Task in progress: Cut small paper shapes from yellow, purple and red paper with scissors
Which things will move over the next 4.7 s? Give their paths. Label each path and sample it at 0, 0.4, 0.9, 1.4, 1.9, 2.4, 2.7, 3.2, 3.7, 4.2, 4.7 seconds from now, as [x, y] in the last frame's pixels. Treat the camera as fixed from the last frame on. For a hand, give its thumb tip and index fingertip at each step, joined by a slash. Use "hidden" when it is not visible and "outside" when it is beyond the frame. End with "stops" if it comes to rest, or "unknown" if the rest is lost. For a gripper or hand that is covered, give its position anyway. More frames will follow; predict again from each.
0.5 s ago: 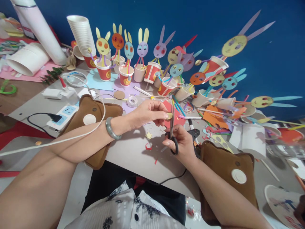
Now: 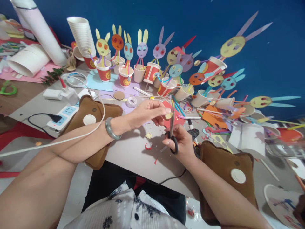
left hand: [171, 111]/[165, 116] [173, 119]/[164, 118] [170, 117]/[163, 117] [171, 117]/[162, 115] [171, 116]/[162, 114] [174, 108]/[165, 114] [173, 116]/[163, 116] [170, 117]/[163, 116] [170, 118]/[162, 116] [169, 116]/[162, 116] [170, 113]/[163, 114]

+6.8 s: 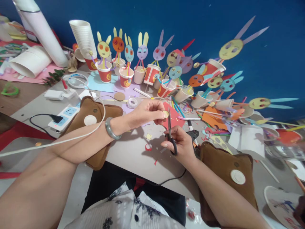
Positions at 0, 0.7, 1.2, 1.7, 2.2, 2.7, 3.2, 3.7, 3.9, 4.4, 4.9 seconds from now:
left hand: [167, 116]/[161, 116] [174, 116]/[164, 117] [168, 118]/[163, 119] [169, 118]/[163, 119] [169, 118]/[162, 118] [168, 118]/[162, 117] [169, 114]/[162, 116] [172, 116]/[162, 117] [170, 117]/[162, 118] stops

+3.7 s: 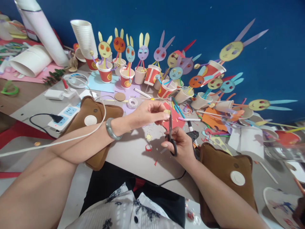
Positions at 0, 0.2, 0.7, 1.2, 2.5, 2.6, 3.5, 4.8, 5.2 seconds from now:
black-handled scissors: [171, 130] [170, 130] [170, 130] [170, 131] [170, 131] [170, 131] [190, 132] [175, 133] [171, 133]
small yellow paper piece: [167, 113] [167, 113] [167, 114] [167, 113] [166, 112] [166, 112] [169, 130] [168, 122] [169, 118]
left hand: [173, 117]/[163, 118] [171, 117]/[162, 118] [170, 118]/[162, 118] [170, 118]/[163, 118] [168, 113]/[163, 116] [167, 113]/[162, 115] [170, 131]/[163, 134] [173, 124]/[166, 125] [175, 119]/[167, 122]
right hand: [159, 143]/[168, 136] [159, 144]/[168, 137] [160, 144]/[167, 137] [161, 144]/[168, 137] [160, 144]/[170, 139] [160, 143]/[170, 138] [170, 132]/[181, 127] [165, 139]/[170, 130] [160, 142]/[164, 134]

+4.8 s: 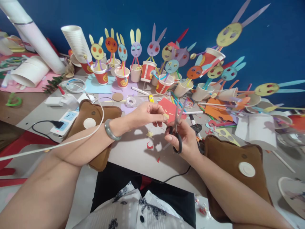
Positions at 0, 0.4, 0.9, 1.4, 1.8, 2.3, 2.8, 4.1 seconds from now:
small yellow paper piece: [166, 117] [166, 113] stops
left hand: [171, 119]/[164, 120] [172, 114]/[165, 117] [173, 112]/[167, 119] [171, 112]/[166, 118] [172, 112]/[165, 117] [169, 111]/[165, 116] [171, 113]/[165, 118] [170, 111]/[166, 116]
right hand: [165, 134]/[170, 126] [159, 138]/[165, 130] [159, 137]/[166, 130] [158, 137]/[167, 131] [159, 136]/[169, 131] [161, 138]/[167, 130] [161, 139]/[166, 131] unknown

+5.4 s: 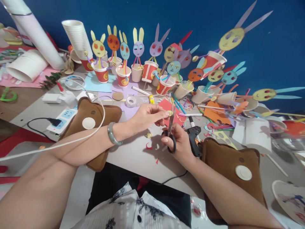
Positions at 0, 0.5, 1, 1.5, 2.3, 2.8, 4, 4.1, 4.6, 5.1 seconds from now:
black-handled scissors: [170, 127] [170, 128] [170, 128] [171, 128] [171, 128] [185, 126] [191, 125] [192, 124] [182, 127] [170, 131]
small yellow paper piece: [170, 113] [170, 113] [170, 112] [169, 114] [169, 114] [168, 117] [170, 127] [171, 126] [168, 119] [166, 118]
left hand: [174, 112]/[166, 120] [175, 113]/[167, 119] [174, 112]/[167, 119] [172, 113]/[166, 119] [169, 114]/[164, 119] [170, 117]/[165, 122] [169, 124]/[166, 128] [173, 124]/[168, 127] [169, 118]/[165, 119] [167, 118]/[162, 116]
right hand: [160, 137]/[168, 134] [161, 136]/[167, 133] [162, 137]/[166, 133] [163, 139]/[166, 133] [162, 139]/[168, 134] [165, 131]/[175, 127] [170, 126]/[182, 121] [171, 125]/[183, 121] [168, 131]/[175, 125] [159, 141]/[167, 134]

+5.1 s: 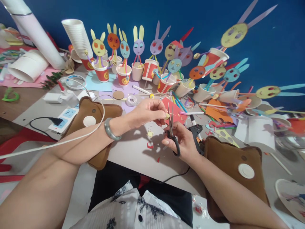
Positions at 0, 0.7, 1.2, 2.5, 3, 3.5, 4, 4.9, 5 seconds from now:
black-handled scissors: [171, 130] [170, 129] [170, 128] [170, 127] [190, 125] [185, 124] [192, 123] [171, 129] [171, 129]
small yellow paper piece: [167, 116] [166, 116] [166, 116] [166, 115] [168, 129] [167, 129] [170, 125] [168, 116] [167, 116]
left hand: [168, 116]/[163, 114] [167, 116]/[162, 114] [165, 116]/[163, 114] [166, 115]/[164, 113] [168, 129]/[165, 127] [165, 130]/[165, 127] [169, 129]/[167, 127] [169, 116]/[162, 116] [168, 117]/[162, 116]
right hand: [160, 140]/[168, 133] [160, 139]/[169, 134] [160, 139]/[170, 135] [160, 138]/[170, 133] [166, 129]/[180, 121] [164, 130]/[177, 122] [170, 125]/[182, 120] [163, 139]/[166, 132] [162, 139]/[166, 133]

